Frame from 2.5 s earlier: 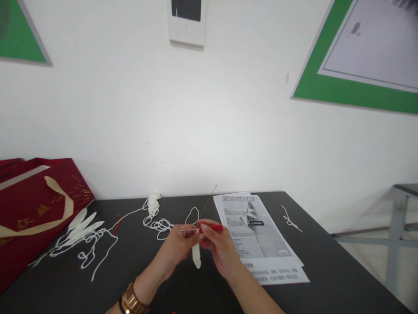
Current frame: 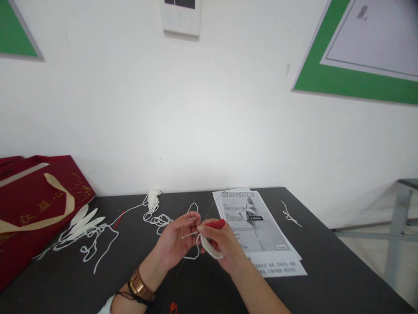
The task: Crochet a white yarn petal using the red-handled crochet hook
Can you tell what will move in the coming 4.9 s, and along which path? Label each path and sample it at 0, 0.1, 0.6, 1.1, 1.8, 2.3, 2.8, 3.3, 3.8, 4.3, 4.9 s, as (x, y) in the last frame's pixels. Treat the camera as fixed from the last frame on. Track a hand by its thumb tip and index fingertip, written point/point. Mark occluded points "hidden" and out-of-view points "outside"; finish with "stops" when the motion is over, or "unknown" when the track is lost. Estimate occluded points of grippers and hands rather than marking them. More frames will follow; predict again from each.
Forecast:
red-handled crochet hook: (214, 225) (214, 224) (215, 224) (214, 226) (214, 228) (218, 224) (214, 223) (216, 221) (216, 218) (220, 216) (220, 218)
white crocheted petal with thin wire: (209, 248) (209, 248) (209, 250) (205, 255) (205, 263) (199, 253) (195, 250) (190, 248) (191, 248) (190, 249) (189, 252)
left hand: (197, 219)/(200, 219) (197, 219)/(198, 219) (191, 219)/(196, 217) (166, 207)/(170, 202) (186, 216)/(186, 239) (204, 232)/(203, 206) (201, 228)/(195, 202) (198, 225)/(192, 204) (200, 227)/(193, 204) (200, 229)/(196, 206) (199, 231)/(193, 207)
right hand: (199, 226)/(199, 229) (199, 225)/(199, 228) (200, 226)/(200, 228) (198, 230)/(201, 233) (200, 233)/(202, 235) (203, 225)/(203, 229) (208, 218)/(202, 221) (207, 220)/(205, 220) (211, 215)/(208, 217) (215, 212)/(212, 217) (213, 214)/(212, 218)

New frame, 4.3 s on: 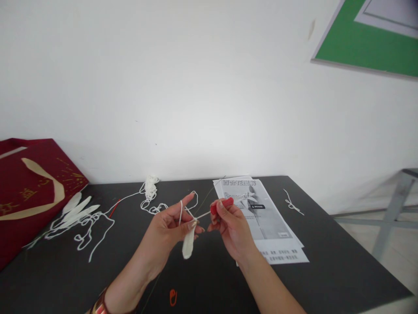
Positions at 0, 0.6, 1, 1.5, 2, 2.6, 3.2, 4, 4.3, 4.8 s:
red-handled crochet hook: (222, 205) (222, 207) (225, 209) (227, 208) (230, 212) (221, 208) (216, 210) (231, 213) (232, 218) (226, 244)
white crocheted petal with thin wire: (189, 241) (188, 243) (189, 244) (189, 247) (188, 248) (188, 250) (189, 253) (190, 253) (191, 251) (190, 243)
right hand: (217, 201)/(213, 206) (215, 204)/(213, 208) (218, 205)/(215, 208) (221, 203)/(217, 210) (222, 209)/(219, 213) (217, 202)/(215, 207) (214, 203)/(211, 209) (225, 210)/(222, 215) (221, 218)/(217, 221) (207, 237)/(199, 234)

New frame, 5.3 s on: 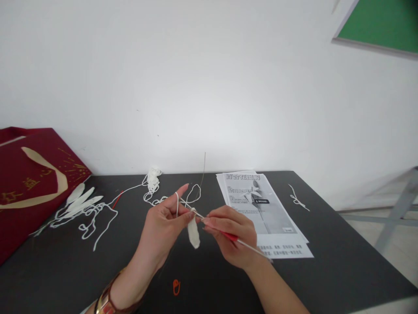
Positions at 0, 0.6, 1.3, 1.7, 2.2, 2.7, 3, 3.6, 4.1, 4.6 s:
red-handled crochet hook: (229, 235) (223, 241) (230, 242) (235, 224) (236, 241) (232, 251) (233, 247) (214, 246) (218, 251) (224, 243)
white crocheted petal with thin wire: (193, 231) (186, 237) (192, 228) (194, 236) (187, 232) (186, 230) (179, 233) (193, 227) (196, 225) (192, 244)
left hand: (200, 209)/(188, 185) (196, 216)/(197, 193) (196, 209)/(189, 183) (197, 215)/(193, 186) (196, 212)/(194, 187) (194, 210)/(190, 185) (194, 215)/(198, 191) (197, 209)/(187, 179) (195, 210)/(188, 181) (196, 219)/(192, 185)
right hand: (209, 227)/(201, 223) (214, 240)/(200, 232) (214, 231)/(209, 226) (218, 223)/(215, 221) (219, 231)/(214, 228) (216, 237)/(210, 230) (217, 236)/(211, 231) (210, 244)/(198, 235) (211, 248)/(198, 235) (210, 237)/(201, 230)

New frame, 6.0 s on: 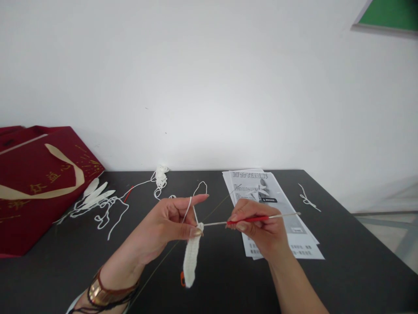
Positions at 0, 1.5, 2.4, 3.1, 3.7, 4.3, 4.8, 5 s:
red-handled crochet hook: (251, 220) (236, 209) (238, 215) (247, 220) (253, 225) (257, 232) stops
white crocheted petal with thin wire: (191, 257) (209, 229) (199, 241) (186, 259) (183, 268) (187, 277) (189, 279) (188, 284)
left hand: (203, 232)/(209, 198) (210, 212)/(205, 188) (200, 221)/(207, 193) (192, 236)/(210, 207) (190, 245)/(211, 219) (198, 257)/(218, 231) (203, 261)/(218, 239) (202, 268)/(220, 243)
right hand: (235, 223)/(233, 221) (226, 203)/(223, 204) (225, 214)/(223, 212) (235, 223)/(232, 219) (239, 233)/(237, 228) (241, 244)/(241, 239) (240, 244)/(240, 242) (243, 248)/(243, 245)

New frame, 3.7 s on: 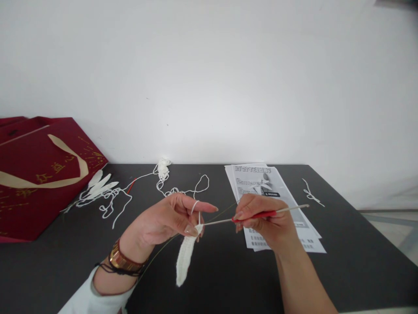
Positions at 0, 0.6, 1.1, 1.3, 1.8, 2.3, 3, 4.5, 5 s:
red-handled crochet hook: (257, 216) (261, 223) (260, 225) (261, 226) (251, 207) (234, 200) (230, 199) (222, 204) (221, 204)
white crocheted petal with thin wire: (185, 256) (189, 266) (191, 267) (190, 272) (200, 255) (199, 244) (202, 230) (192, 225) (189, 225)
left hand: (192, 235)/(213, 210) (200, 247)/(220, 222) (204, 251)/(221, 230) (204, 257)/(222, 234) (211, 244)/(223, 220) (209, 231)/(219, 207) (213, 214)/(216, 193) (209, 209)/(211, 191) (206, 208)/(206, 190)
right hand: (242, 224)/(240, 219) (244, 235)/(244, 230) (243, 235)/(243, 233) (246, 239)/(246, 236) (242, 207)/(238, 211) (225, 196)/(223, 203) (222, 197)/(219, 202) (210, 203)/(210, 204) (211, 202)/(211, 204)

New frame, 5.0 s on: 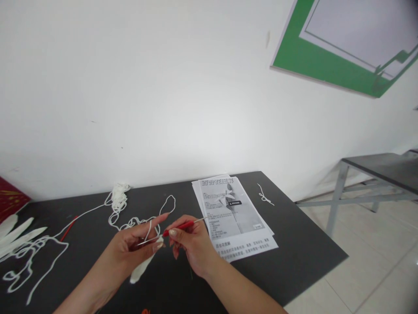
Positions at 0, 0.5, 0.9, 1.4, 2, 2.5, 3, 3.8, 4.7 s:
red-handled crochet hook: (180, 229) (178, 228) (179, 226) (182, 226) (187, 224) (193, 225) (194, 226) (193, 241) (173, 268)
white crocheted petal with thin wire: (144, 263) (144, 266) (144, 270) (141, 277) (137, 286) (137, 286) (134, 288) (137, 280) (146, 267)
right hand: (168, 229)/(170, 230) (171, 225)/(172, 228) (174, 221)/(174, 230) (174, 224)/(176, 230) (179, 224)/(181, 228) (183, 231)/(185, 232) (185, 230)/(185, 233) (178, 246)/(173, 248) (165, 265)/(150, 264)

